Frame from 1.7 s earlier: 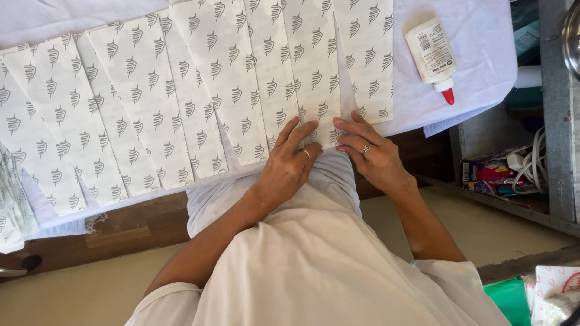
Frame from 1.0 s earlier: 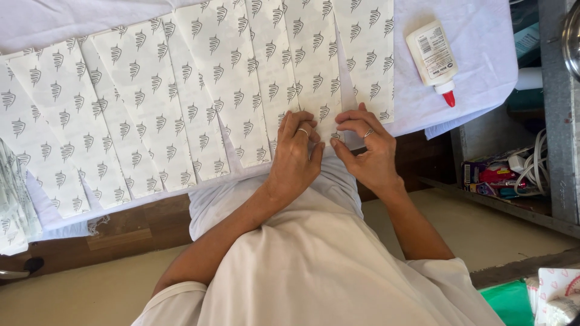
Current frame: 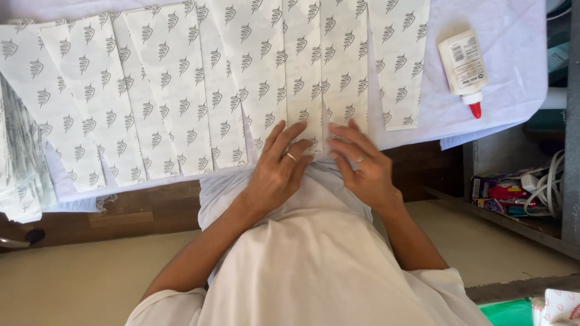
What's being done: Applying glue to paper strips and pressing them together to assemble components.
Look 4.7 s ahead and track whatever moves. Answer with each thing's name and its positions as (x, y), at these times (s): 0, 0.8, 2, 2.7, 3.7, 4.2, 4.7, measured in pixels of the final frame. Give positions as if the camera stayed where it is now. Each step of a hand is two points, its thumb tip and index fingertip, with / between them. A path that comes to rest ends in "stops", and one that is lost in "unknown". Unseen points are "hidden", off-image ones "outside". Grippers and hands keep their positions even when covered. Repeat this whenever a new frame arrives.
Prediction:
leaf-patterned paper strip: (259, 72) (259, 72) (260, 81) (255, 86) (254, 86) (242, 89) (236, 91)
leaf-patterned paper strip: (222, 89) (222, 89) (222, 89) (222, 89) (222, 89) (222, 89) (222, 101)
left hand: (311, 155)/(310, 144) (301, 150)/(295, 153) (269, 165)/(265, 152) (261, 163)/(260, 160) (263, 152)/(259, 147) (234, 170)/(232, 162) (217, 175)/(216, 171)
right hand: (331, 149)/(326, 140) (316, 147)/(320, 150) (303, 150)/(297, 143) (281, 160)/(281, 158) (277, 150)/(276, 148) (274, 152)/(267, 150) (238, 171)/(239, 168)

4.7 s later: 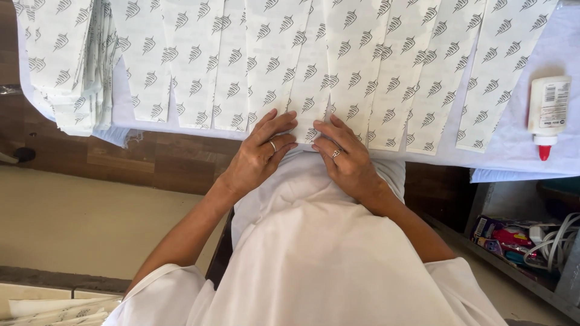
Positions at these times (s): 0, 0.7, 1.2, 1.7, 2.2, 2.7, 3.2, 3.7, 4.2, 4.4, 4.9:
leaf-patterned paper strip: (401, 72) (401, 72) (401, 72) (401, 72) (418, 69) (415, 73) stops
leaf-patterned paper strip: (354, 65) (354, 65) (354, 65) (354, 65) (381, 62) (383, 64) (383, 64) (383, 64) (383, 64) (383, 64) (352, 58)
leaf-patterned paper strip: (311, 71) (311, 68) (311, 67) (310, 63) (338, 64) (338, 66) (338, 66) (338, 66) (338, 66) (338, 66) hidden
leaf-patterned paper strip: (273, 58) (273, 58) (273, 58) (274, 53) (303, 56) (300, 60) (298, 59) (298, 58) (298, 57) (299, 57) (324, 33)
leaf-patterned paper strip: (232, 60) (232, 60) (232, 60) (232, 60) (232, 60) (232, 60) (232, 60) (232, 60) (232, 60) (239, 55) (286, 51)
left hand: (295, 142)/(294, 139) (294, 133)/(290, 129) (306, 132)/(293, 124) (289, 137)/(291, 130) (306, 145)/(301, 120) (281, 142)/(281, 137) (283, 133)/(277, 136) (275, 132)/(276, 128) (263, 127)/(275, 121) (261, 117)/(258, 98) (271, 138)/(268, 113)
right hand: (314, 145)/(316, 142) (303, 130)/(313, 126) (314, 132)/(316, 129) (305, 132)/(315, 125) (333, 133)/(333, 121) (299, 145)/(302, 140) (301, 134)/(308, 140) (303, 135)/(304, 132) (303, 135)/(302, 129) (304, 137)/(293, 125) (304, 138)/(295, 125)

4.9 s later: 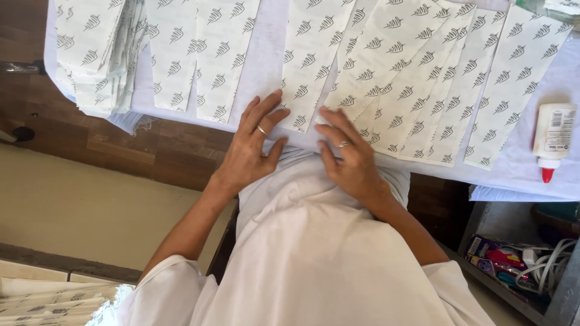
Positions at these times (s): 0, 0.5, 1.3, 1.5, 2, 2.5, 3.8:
leaf-patterned paper strip: (311, 54) (310, 62) (309, 59) (308, 59) (306, 61) (310, 57) (348, 60)
leaf-patterned paper strip: (224, 47) (224, 47) (224, 47) (224, 47) (224, 47) (241, 45) (292, 62)
left hand: (288, 137)/(290, 112) (285, 139)/(285, 135) (283, 130)/(278, 126) (280, 129)/(282, 127) (278, 127)/(275, 124) (276, 107)/(263, 86) (270, 134)/(269, 134)
right hand: (321, 139)/(315, 126) (301, 143)/(304, 139) (296, 133)/(304, 130) (296, 133)/(304, 129) (307, 133)/(307, 129) (302, 134)/(297, 123) (289, 135)/(294, 137)

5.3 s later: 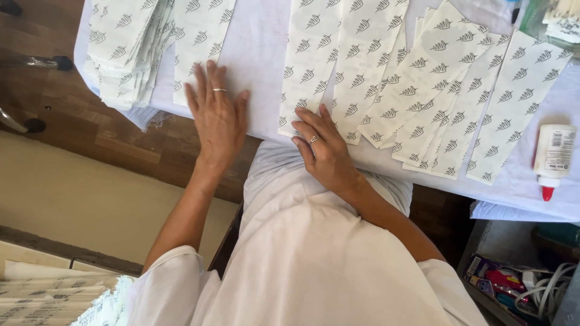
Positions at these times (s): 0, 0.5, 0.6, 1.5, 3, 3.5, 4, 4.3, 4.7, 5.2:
leaf-patterned paper strip: (310, 62) (332, 65) stops
leaf-patterned paper strip: (200, 38) (290, 55) (291, 55) (292, 60) (295, 58) (302, 57) (305, 56) (305, 56) (305, 56) (309, 51)
left hand: (246, 90)/(222, 68) (293, 138)/(288, 103) (271, 131)/(273, 108) (265, 125)/(262, 125) (271, 125)/(251, 102) (262, 123)/(253, 99) (312, 162)/(318, 156) (309, 149)/(316, 142) (284, 142)/(298, 139) (296, 84)/(273, 51)
right hand: (296, 136)/(295, 124) (311, 132)/(309, 121) (292, 136)/(290, 125) (283, 130)/(288, 133) (288, 131)/(291, 125) (288, 131)/(292, 124) (333, 159)/(333, 151) (334, 156)/(332, 145) (374, 165)/(365, 159) (482, 138)/(530, 117)

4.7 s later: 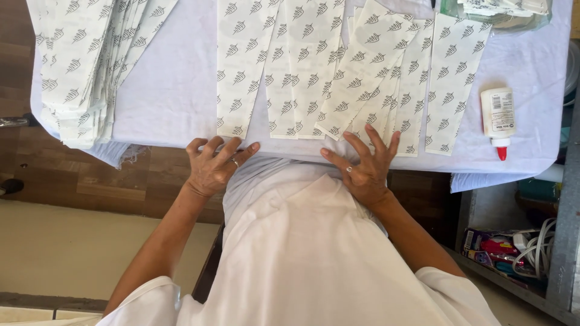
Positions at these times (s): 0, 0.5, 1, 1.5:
leaf-patterned paper strip: (452, 83) (454, 84) (374, 73) hidden
leaf-patterned paper strip: (241, 63) (244, 62) (319, 64) (345, 69)
left hand: (244, 151)/(257, 145) (241, 94)/(213, 68) (336, 79)/(301, 40) (339, 78)/(305, 55)
right hand: (333, 157)/(323, 153) (425, 114)/(459, 87) (345, 98)/(377, 64) (361, 84)/(396, 58)

